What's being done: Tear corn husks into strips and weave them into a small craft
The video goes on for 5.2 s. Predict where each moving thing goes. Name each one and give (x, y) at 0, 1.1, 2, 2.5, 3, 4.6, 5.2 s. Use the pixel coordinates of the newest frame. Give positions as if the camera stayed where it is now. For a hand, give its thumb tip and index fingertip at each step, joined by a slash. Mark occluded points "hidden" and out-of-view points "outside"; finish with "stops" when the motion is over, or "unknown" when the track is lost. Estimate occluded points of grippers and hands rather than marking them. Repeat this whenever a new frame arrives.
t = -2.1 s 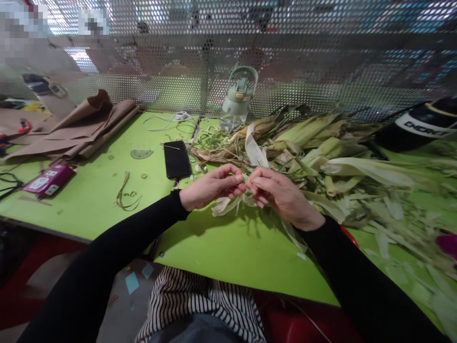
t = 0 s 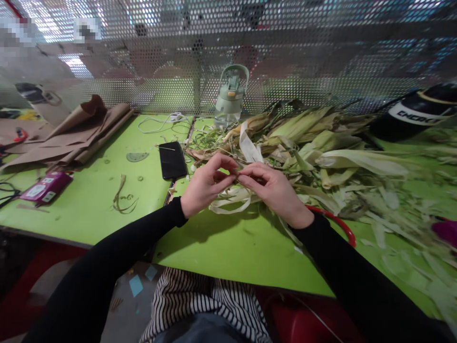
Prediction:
woven corn husk craft: (236, 188) (246, 182) (229, 176) (226, 173) (227, 173) (228, 177) (221, 179)
red and yellow scissors: (321, 214) (321, 214) (315, 231) (319, 266) (279, 226) (280, 220) (302, 205)
left hand: (238, 177)/(234, 169) (232, 177)/(239, 172) (237, 171)/(228, 173) (233, 166)/(227, 161) (232, 168)/(227, 163) (234, 172)/(226, 172) (227, 166)/(221, 165)
right hand: (236, 177)/(237, 179) (249, 165)/(250, 167) (335, 252)/(334, 251) (331, 271)/(304, 281) (291, 256)/(258, 234) (276, 226)/(262, 237) (296, 209)/(310, 210)

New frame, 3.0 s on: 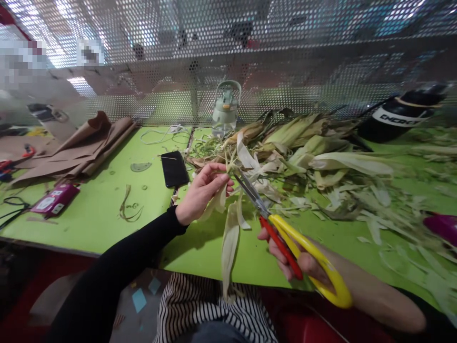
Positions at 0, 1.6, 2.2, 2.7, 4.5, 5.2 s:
red and yellow scissors: (275, 224) (275, 219) (299, 206) (275, 213) (283, 213) (316, 201)
left hand: (231, 174)/(226, 170) (232, 177)/(225, 178) (226, 172)/(221, 172) (229, 177)/(226, 168) (229, 177)/(225, 168) (235, 159)/(222, 160)
right hand: (288, 252)/(259, 235) (274, 226)/(263, 238) (294, 211)/(308, 211) (278, 221)/(269, 230) (277, 218)/(273, 224) (219, 187)/(222, 169)

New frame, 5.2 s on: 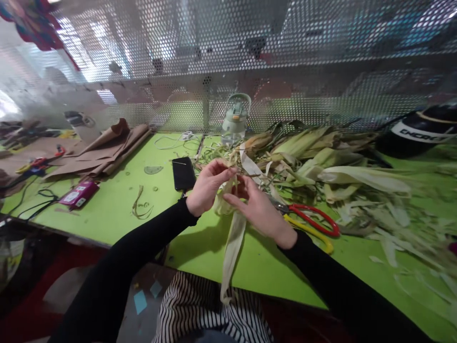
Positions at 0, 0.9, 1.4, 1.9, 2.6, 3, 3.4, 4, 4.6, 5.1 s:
woven corn husk craft: (228, 187) (243, 180) (221, 146) (231, 157) (251, 193) (252, 184) (248, 199) (245, 199) (249, 200) (250, 196)
long pale corn husk strip: (233, 250) (233, 250) (229, 254) (251, 195) hidden hidden hidden hidden hidden hidden
left hand: (240, 168)/(228, 168) (228, 179)/(232, 166) (219, 152)/(223, 158) (226, 162)/(228, 171) (249, 187)/(247, 194) (244, 187)/(237, 177) (251, 196)/(248, 194) (246, 199)/(247, 195) (251, 197)/(248, 190) (241, 192)/(246, 192)
right hand: (223, 193)/(227, 176) (265, 181)/(260, 181) (225, 249)/(217, 215) (258, 176)/(257, 169) (256, 178)/(254, 188) (262, 177)/(264, 181) (253, 198)/(242, 188) (244, 192)/(247, 195) (250, 189)/(251, 192) (310, 228)/(309, 217)

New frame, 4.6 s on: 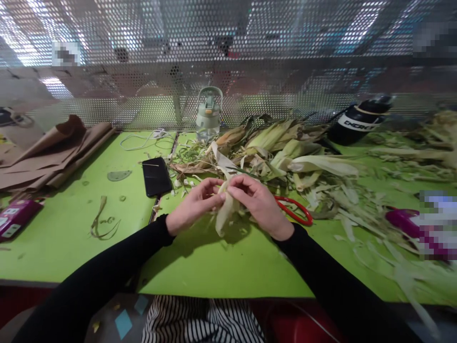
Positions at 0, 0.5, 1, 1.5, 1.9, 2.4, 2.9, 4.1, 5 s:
woven corn husk craft: (226, 198) (227, 193) (225, 193) (222, 189) (223, 192) (223, 194) (225, 191) (231, 199) (217, 188)
red and yellow scissors: (286, 205) (270, 203) (273, 203) (272, 229) (270, 226) (270, 230) (273, 226) (302, 213) (302, 213)
left hand: (228, 195)/(225, 187) (218, 190)/(224, 190) (215, 191)/(221, 192) (213, 190)/(219, 191) (215, 190)/(222, 183) (215, 191)/(224, 185) (218, 197)/(225, 186) (222, 199)/(232, 202) (216, 180)/(215, 180)
right hand: (227, 186)/(228, 190) (285, 217)/(282, 206) (289, 217)/(290, 215) (269, 250)/(275, 232) (268, 248)/(272, 231) (266, 251)/(270, 237) (268, 234)/(279, 237) (248, 172)/(247, 176) (222, 194)/(222, 188)

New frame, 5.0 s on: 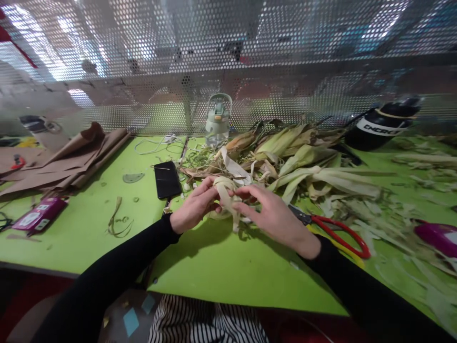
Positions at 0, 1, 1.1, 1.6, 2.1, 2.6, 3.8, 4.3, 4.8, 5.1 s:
woven corn husk craft: (226, 193) (231, 195) (231, 196) (226, 195) (229, 194) (216, 195) (226, 189) (229, 194) (233, 195) (228, 195)
left hand: (225, 186)/(225, 186) (233, 199)/(222, 194) (231, 196)/(218, 194) (211, 182)/(226, 189) (235, 198)/(232, 204) (227, 206)/(225, 208) (225, 189)/(228, 191) (232, 194)/(231, 200) (233, 198)/(229, 187) (218, 183)/(226, 184)
right hand: (231, 200)/(231, 194) (235, 181)/(231, 183) (234, 178)/(234, 191) (225, 190)/(222, 188) (228, 188)/(230, 193) (215, 201)/(215, 204) (233, 189)/(231, 186) (232, 193)/(233, 194) (240, 179)/(243, 182) (226, 197)/(231, 192)

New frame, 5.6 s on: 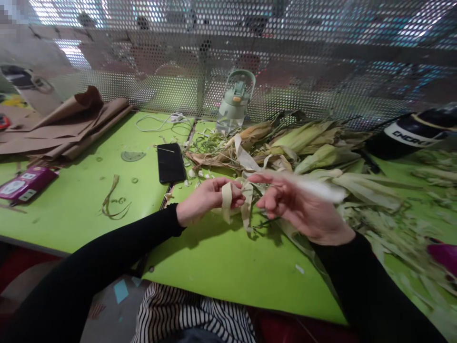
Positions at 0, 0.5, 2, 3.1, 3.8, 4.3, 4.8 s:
woven corn husk craft: (245, 193) (247, 191) (251, 194) (254, 201) (251, 204) (254, 201) (248, 194)
left hand: (244, 194)/(242, 188) (240, 189)/(241, 186) (250, 195)/(245, 195) (248, 211)/(249, 210) (251, 203)/(236, 198) (248, 213)/(241, 211) (243, 186)/(247, 191)
right hand: (275, 168)/(252, 180) (263, 180)/(256, 186) (252, 189)/(257, 180) (259, 192)/(256, 191) (257, 196)/(261, 181) (260, 199)/(262, 191) (271, 180)/(269, 186)

